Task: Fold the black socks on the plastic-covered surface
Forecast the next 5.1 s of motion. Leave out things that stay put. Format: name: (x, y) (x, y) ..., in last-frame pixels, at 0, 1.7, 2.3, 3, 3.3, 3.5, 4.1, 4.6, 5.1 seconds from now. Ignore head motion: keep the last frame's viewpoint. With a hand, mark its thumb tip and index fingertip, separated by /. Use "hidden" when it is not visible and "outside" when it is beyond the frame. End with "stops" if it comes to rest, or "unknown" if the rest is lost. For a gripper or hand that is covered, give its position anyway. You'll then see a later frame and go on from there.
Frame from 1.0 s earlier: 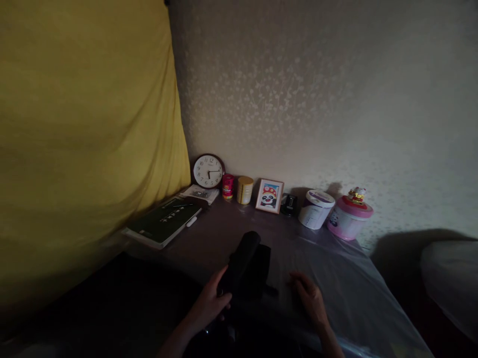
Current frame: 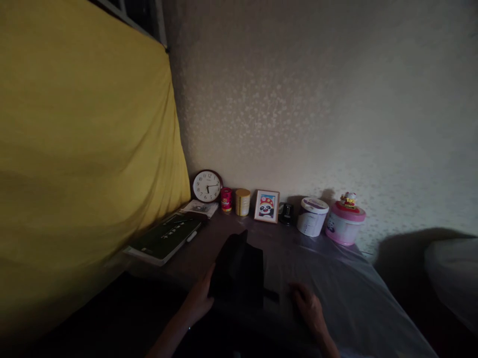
black folding umbrella: (236, 271) (259, 268) (270, 277) (274, 284) (274, 286) (274, 286) (274, 282) stops
left hand: (214, 297)/(217, 265) (251, 303)/(254, 290) unknown
right hand: (294, 289)/(289, 285) (286, 278)/(285, 285) (317, 296)/(321, 304) (283, 259)/(276, 258) (265, 252)/(261, 253) (261, 258)/(257, 260) (260, 262)/(257, 265) (272, 247)/(268, 246) (268, 251)/(264, 255)

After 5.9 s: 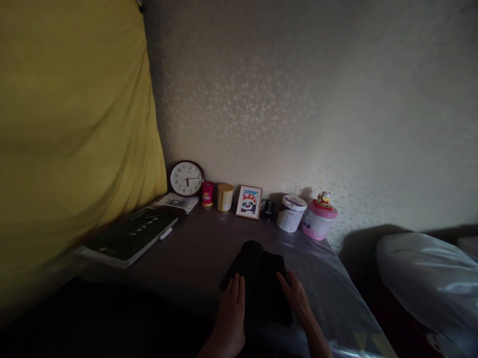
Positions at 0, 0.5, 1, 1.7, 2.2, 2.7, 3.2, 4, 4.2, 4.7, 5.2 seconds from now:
black folding umbrella: (255, 280) (253, 279) (250, 278) (250, 276) (249, 275) (250, 274) (251, 277) (252, 279) (250, 278) (247, 276) (246, 277)
left hand: (232, 323)/(242, 281) (238, 316)/(242, 279) (234, 318)/(237, 284) (240, 312)/(246, 282) (238, 315)/(245, 279) (237, 308)/(245, 279) (235, 318)/(243, 277) (233, 319)/(240, 275) (235, 321)/(240, 276) (238, 315)/(241, 275) (233, 313)/(234, 290)

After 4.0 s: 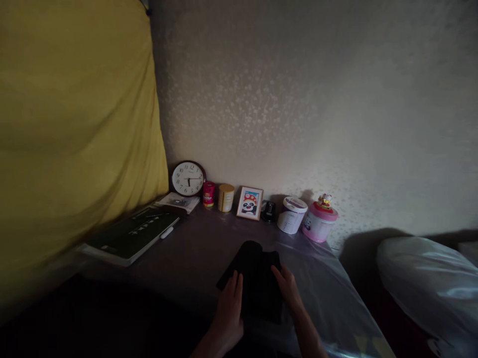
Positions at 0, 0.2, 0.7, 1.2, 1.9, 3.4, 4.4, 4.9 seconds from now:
left hand: (234, 319)/(241, 276) (235, 321)/(240, 277) (238, 315)/(242, 276) (234, 313)/(234, 291) (234, 309)/(243, 280) (231, 314)/(240, 274) (232, 317)/(240, 275) (231, 316)/(239, 280)
right hand: (272, 265)/(270, 266) (263, 255)/(262, 255) (242, 250)/(245, 246) (238, 252)/(234, 257) (239, 267)/(233, 266) (277, 269)/(275, 271) (259, 246)/(257, 253) (245, 246)/(245, 244)

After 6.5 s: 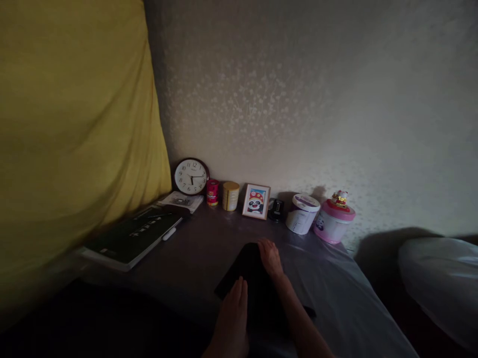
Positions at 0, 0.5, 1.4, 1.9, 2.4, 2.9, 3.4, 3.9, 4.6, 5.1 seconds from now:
black folding umbrella: (252, 282) (252, 283) (256, 278) (258, 276) (264, 287) (263, 288) (259, 286) stops
left hand: (236, 331)/(244, 284) (236, 332)/(245, 282) (225, 313)/(233, 263) (233, 308)/(232, 265) (239, 328)/(240, 278) (239, 334)/(245, 281) (239, 332)/(244, 286) (237, 328)/(236, 293) (241, 329)/(250, 289) (237, 328)/(245, 287)
right hand: (260, 244)/(255, 242) (261, 255)/(255, 250) unknown

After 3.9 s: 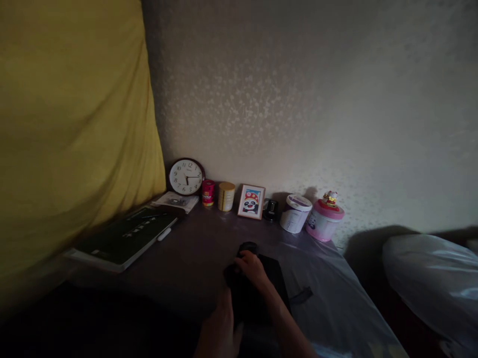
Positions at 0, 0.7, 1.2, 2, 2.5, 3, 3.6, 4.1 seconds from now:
left hand: (234, 322)/(232, 290) (237, 324)/(246, 285) (234, 323)/(241, 283) (231, 328)/(241, 283) (235, 324)/(240, 284) (231, 324)/(237, 290) (244, 312)/(248, 288) (239, 315)/(242, 281)
right hand: (237, 258)/(238, 255) (239, 260)/(233, 265) (263, 247)/(258, 246) (278, 272)/(278, 270) (251, 254)/(251, 249) (241, 256)/(239, 255) (234, 264)/(230, 273) (240, 266)/(233, 266)

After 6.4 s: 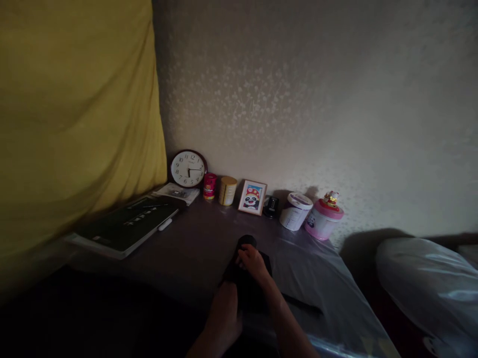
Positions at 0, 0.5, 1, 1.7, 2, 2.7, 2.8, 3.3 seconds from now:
left hand: (234, 312)/(236, 280) (244, 294)/(248, 279) (240, 300)/(246, 279) (240, 303)/(243, 270) (242, 306)/(243, 270) (232, 314)/(241, 270) (232, 314)/(240, 270) (229, 311)/(237, 269)
right hand: (240, 251)/(239, 247) (235, 256)/(232, 263) (239, 264)/(232, 263) (257, 240)/(252, 237) (278, 258)/(274, 261) (264, 261)/(263, 260) (262, 258)/(260, 257) (246, 250)/(246, 245)

